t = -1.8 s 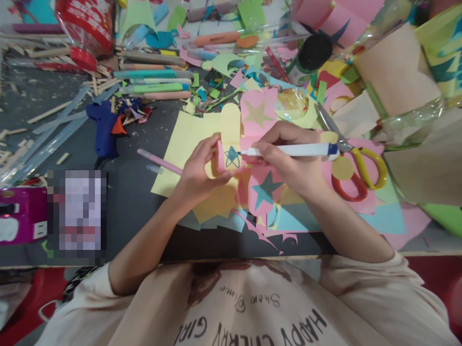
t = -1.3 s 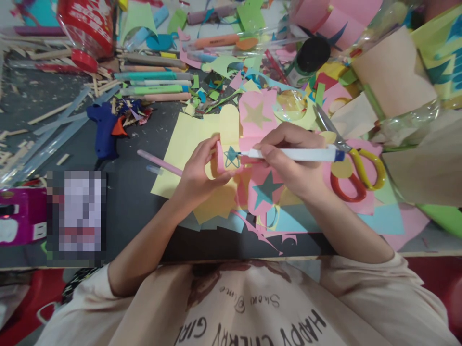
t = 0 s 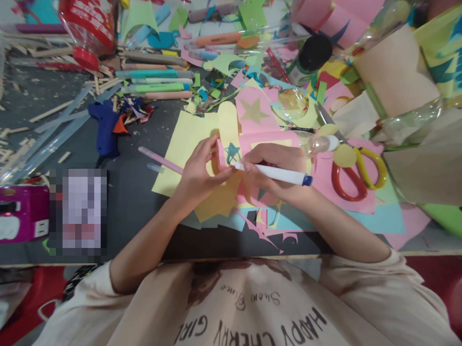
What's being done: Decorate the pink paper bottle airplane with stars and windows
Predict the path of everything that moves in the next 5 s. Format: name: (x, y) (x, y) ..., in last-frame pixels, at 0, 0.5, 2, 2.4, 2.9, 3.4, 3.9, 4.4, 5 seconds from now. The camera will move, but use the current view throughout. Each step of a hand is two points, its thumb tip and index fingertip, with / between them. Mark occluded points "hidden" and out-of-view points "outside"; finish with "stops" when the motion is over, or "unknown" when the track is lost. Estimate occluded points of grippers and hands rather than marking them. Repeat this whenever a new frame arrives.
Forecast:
white marker with blue end: (274, 172) (276, 171) (285, 158) (286, 158) (287, 156) (289, 155) (288, 154) (288, 158) (275, 160)
right hand: (241, 165)/(245, 179) (244, 163)/(248, 176) (246, 152)/(256, 166) (246, 152)/(256, 165) (248, 149)/(259, 167) (248, 148)/(259, 165) (250, 146)/(259, 164) (247, 154)/(261, 169) (241, 152)/(247, 164)

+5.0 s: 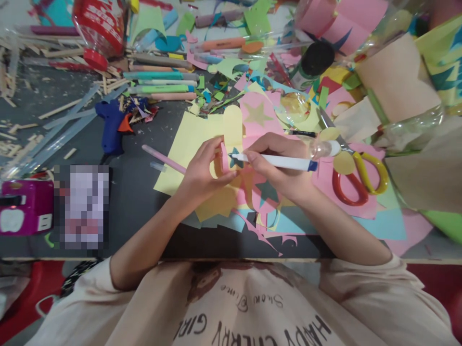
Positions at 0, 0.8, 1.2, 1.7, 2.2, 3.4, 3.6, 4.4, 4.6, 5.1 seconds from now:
pink paper bottle airplane: (261, 146) (260, 147) (259, 149) (248, 142) (248, 143) (261, 125) (263, 121) (225, 165) (223, 161) (216, 163)
white marker with blue end: (276, 161) (279, 161) (320, 141) (302, 149) (295, 150) (323, 151) (326, 152) (291, 155) (288, 149) (286, 147)
left hand: (237, 172)/(229, 138) (237, 172)/(228, 140) (233, 170)/(221, 130) (227, 163)/(218, 128) (229, 163)/(217, 128) (257, 214)/(273, 187) (237, 183)/(244, 180) (224, 176)/(244, 166) (218, 172)/(236, 172) (224, 174)/(240, 163)
right hand: (243, 153)/(249, 165) (244, 151)/(253, 164) (284, 126)/(274, 138) (255, 140)/(259, 148) (261, 138)/(253, 141) unknown

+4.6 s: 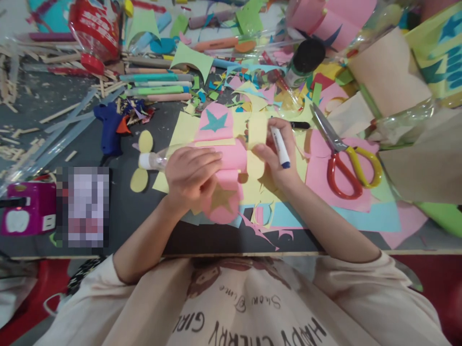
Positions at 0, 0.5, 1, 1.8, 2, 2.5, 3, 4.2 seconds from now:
white marker with blue end: (280, 146) (278, 144) (298, 164) (285, 169) (289, 168) (300, 165) (303, 167) (280, 179)
left hand: (213, 170)/(230, 169) (219, 172)/(234, 161) (236, 182)/(245, 162) (236, 178)/(243, 162) (235, 178)/(244, 161) (232, 175)/(241, 162) stops
right hand: (253, 150)/(258, 129) (260, 144)/(264, 123) (271, 157)/(263, 152) (255, 162)/(249, 160) (259, 160)/(252, 159) (270, 155)/(263, 159) (273, 158)/(265, 158) (252, 169)/(246, 175)

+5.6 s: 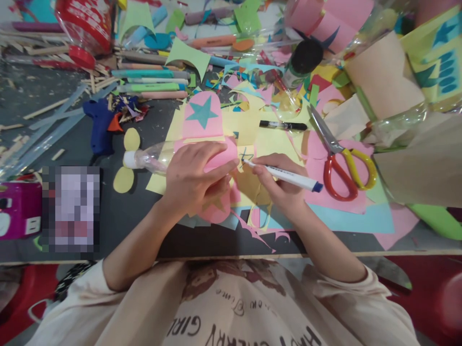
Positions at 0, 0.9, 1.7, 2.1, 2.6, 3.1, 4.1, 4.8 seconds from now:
white marker with blue end: (283, 175) (286, 167) (289, 182) (286, 180) (280, 180) (289, 181) (289, 168) (289, 170)
right hand: (254, 166)/(245, 170) (259, 159)/(254, 154) (258, 166)/(256, 179) (256, 172)/(248, 171) (251, 168)/(242, 169) (260, 166)/(253, 176) (259, 159)/(252, 159) (261, 161)/(252, 163)

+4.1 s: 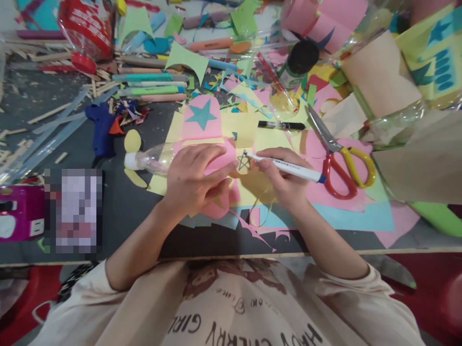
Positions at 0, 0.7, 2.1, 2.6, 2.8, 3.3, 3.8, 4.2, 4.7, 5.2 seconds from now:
white marker with blue end: (287, 167) (287, 169) (305, 141) (296, 146) (296, 147) (294, 149) (296, 148) (295, 149) (285, 156) (284, 159)
right hand: (258, 159)/(251, 159) (259, 160)/(251, 163) (268, 134)/(258, 152) (253, 141)/(255, 157) (252, 141)/(254, 158) (250, 145)/(254, 162) (256, 143)/(255, 159) (253, 143)/(255, 160) (244, 152)/(245, 165) (245, 155)/(244, 166)

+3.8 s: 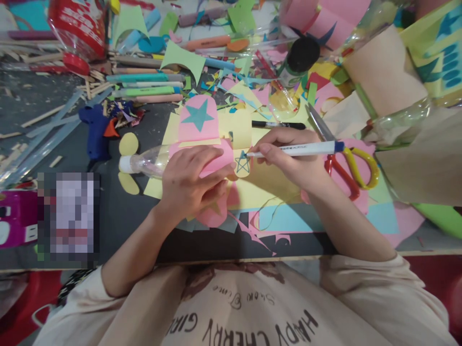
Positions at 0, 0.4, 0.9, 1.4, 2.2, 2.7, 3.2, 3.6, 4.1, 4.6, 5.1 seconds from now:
white marker with blue end: (296, 151) (295, 151) (285, 159) (283, 162) (286, 161) (287, 160) (298, 158) (285, 186) stops
right hand: (255, 145)/(254, 162) (251, 146)/(253, 162) (242, 156)/(243, 168) (243, 158)/(243, 169) (243, 156)/(244, 168) (244, 155)/(245, 167) (251, 153)/(250, 166) (252, 176)/(247, 178) (251, 174)/(246, 179) (250, 176)/(245, 182) (253, 173)/(246, 180)

